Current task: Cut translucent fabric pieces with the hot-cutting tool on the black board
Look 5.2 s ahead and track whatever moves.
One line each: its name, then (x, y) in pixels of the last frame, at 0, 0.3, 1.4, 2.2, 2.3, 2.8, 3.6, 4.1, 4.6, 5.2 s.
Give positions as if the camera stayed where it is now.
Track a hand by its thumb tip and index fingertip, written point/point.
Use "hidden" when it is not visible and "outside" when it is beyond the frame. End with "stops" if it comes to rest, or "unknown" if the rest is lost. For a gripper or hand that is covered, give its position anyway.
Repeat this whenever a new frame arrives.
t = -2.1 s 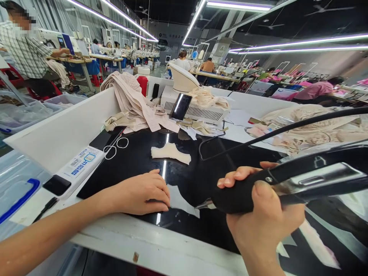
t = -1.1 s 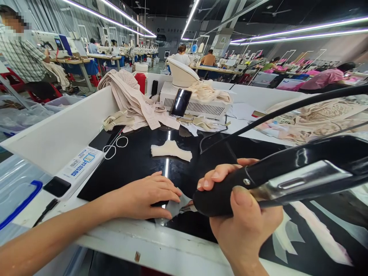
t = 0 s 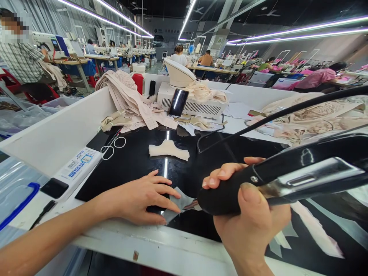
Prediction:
black handheld hot-cutting tool: (285, 176) (282, 175) (275, 182) hidden hidden (344, 188) (367, 193) (364, 194) (355, 187) outside
translucent curved fabric piece: (180, 203) (179, 203) (178, 203) (178, 203) (181, 203) (184, 204) (186, 204) (186, 204) (176, 203) (176, 197)
left hand: (162, 223)/(183, 217) (162, 222)/(181, 217) (164, 225)/(180, 215) (164, 229)/(180, 213) (166, 232)/(179, 216) (172, 229)/(188, 213) (172, 228)/(187, 214) (171, 225)/(187, 213) (168, 194)/(176, 185) (172, 187)/(168, 186)
right hand: (237, 175)/(246, 160) (232, 174)/(244, 160) (220, 181)/(232, 167) (228, 189)/(234, 169) (249, 177)/(260, 165) (249, 180)/(263, 168) (267, 178)/(285, 169) (264, 177)/(282, 169) (259, 174)/(270, 165) (195, 192)/(190, 181)

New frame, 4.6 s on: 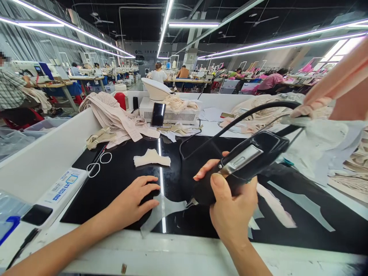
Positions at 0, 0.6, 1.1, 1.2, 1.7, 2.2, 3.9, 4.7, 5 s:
black handheld hot-cutting tool: (241, 165) (262, 157) stops
translucent curved fabric piece: (163, 208) (159, 201) (155, 153) (154, 154) (153, 155) (155, 158) hidden hidden hidden
translucent curved fabric piece: hidden hidden hidden hidden hidden hidden (224, 240) (189, 223) (179, 217)
left hand: (155, 201)/(162, 191) (158, 192)/(155, 193) (154, 152)/(151, 150) (151, 150)/(150, 148) (149, 156)/(149, 153) (153, 170)/(154, 169) (228, 208)/(220, 227) (193, 208)/(182, 209) (180, 201)/(170, 201)
right hand: (210, 167)/(220, 159) (174, 193)/(169, 183) (163, 154)/(161, 158) (160, 153)/(160, 156) (158, 159)/(156, 156) (209, 228)/(205, 231) outside/(256, 274) (209, 231)/(203, 234) (201, 227)/(201, 234)

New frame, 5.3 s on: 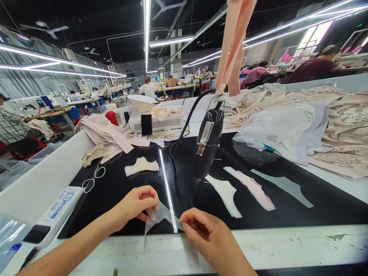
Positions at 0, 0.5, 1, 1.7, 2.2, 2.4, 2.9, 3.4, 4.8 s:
translucent curved fabric piece: (162, 215) (154, 216) (154, 218) (157, 205) stops
left hand: (160, 201)/(155, 202) (155, 204)/(153, 203) (160, 201)/(155, 204) (154, 205)/(155, 211) (150, 210)/(154, 211) (150, 208)/(154, 208) (150, 210)/(156, 210) (151, 209)/(155, 210) (151, 207)/(154, 209)
right hand: (182, 223)/(182, 230) (180, 226)/(175, 233) (181, 209)/(173, 209) (172, 208)/(168, 212) (247, 197)/(241, 197) (246, 184)/(245, 182) (234, 182)/(236, 175) stops

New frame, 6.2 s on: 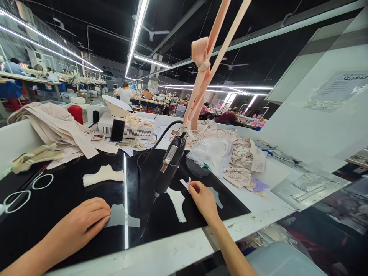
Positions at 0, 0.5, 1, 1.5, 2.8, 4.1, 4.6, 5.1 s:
sheer pale pink fabric piece: hidden hidden hidden hidden hidden hidden (205, 210) (201, 196)
left hand: (109, 219)/(112, 219) (108, 218)/(112, 219) (109, 218)/(113, 218) (108, 219)/(111, 218) (106, 219)/(109, 217) (173, 243)/(175, 251) (203, 209)/(205, 214) (203, 182)/(205, 185)
right hand: (185, 185)/(187, 183) (187, 184)/(188, 183) (188, 186)/(191, 185) (199, 194)/(199, 194) (200, 202)/(201, 204) (209, 211)/(209, 217) (210, 211)/(206, 216) (206, 211)/(205, 220)

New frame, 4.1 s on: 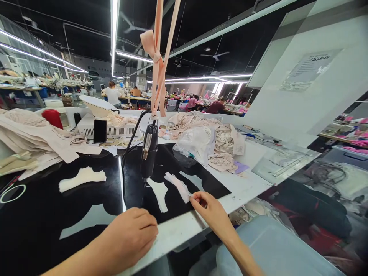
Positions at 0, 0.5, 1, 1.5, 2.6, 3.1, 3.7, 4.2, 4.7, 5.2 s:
sheer pale pink fabric piece: hidden (189, 196) (183, 184) (161, 201) (124, 211) (117, 213) (105, 236) (103, 239) (103, 227) (102, 218)
left hand: (153, 232)/(156, 239) (186, 196)/(188, 200) (182, 170)/(184, 173) (164, 195)/(164, 199) (106, 206)/(104, 216) (95, 208)/(89, 219) (90, 209)/(89, 221) (89, 239)/(94, 248) (93, 221)/(95, 226) (102, 210)/(97, 218)
right hand: (191, 197)/(193, 202) (192, 196)/(190, 202) (189, 197)/(188, 206) (182, 200)/(179, 193) (141, 200)/(145, 212) (136, 199)/(147, 216) (122, 230)/(124, 240) (117, 217)/(109, 238) (107, 215)/(113, 229) (110, 205)/(116, 203)

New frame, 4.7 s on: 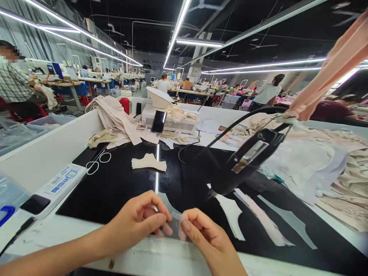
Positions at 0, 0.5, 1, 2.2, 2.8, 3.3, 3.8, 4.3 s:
black handheld hot-cutting tool: (248, 159) (248, 159) (248, 159) (248, 159) (248, 159) (248, 159) (248, 159) (220, 156)
sheer pale pink fabric piece: (175, 226) (168, 213) (164, 201) (161, 203) (164, 200) (164, 200) (169, 211) (169, 211)
left hand: (168, 216)/(165, 219) (169, 205)/(161, 209) (158, 195)/(156, 194) (154, 200)/(151, 202) (166, 210)/(166, 206) (167, 213)/(166, 207) (169, 225)/(166, 215) (170, 224)/(166, 215)
right hand: (180, 216)/(181, 232) (179, 205)/(179, 203) (173, 208)/(166, 204) (172, 208)/(165, 207) (173, 208)/(165, 207) (172, 209)/(165, 206) (235, 167)/(257, 144) (196, 165)/(209, 151)

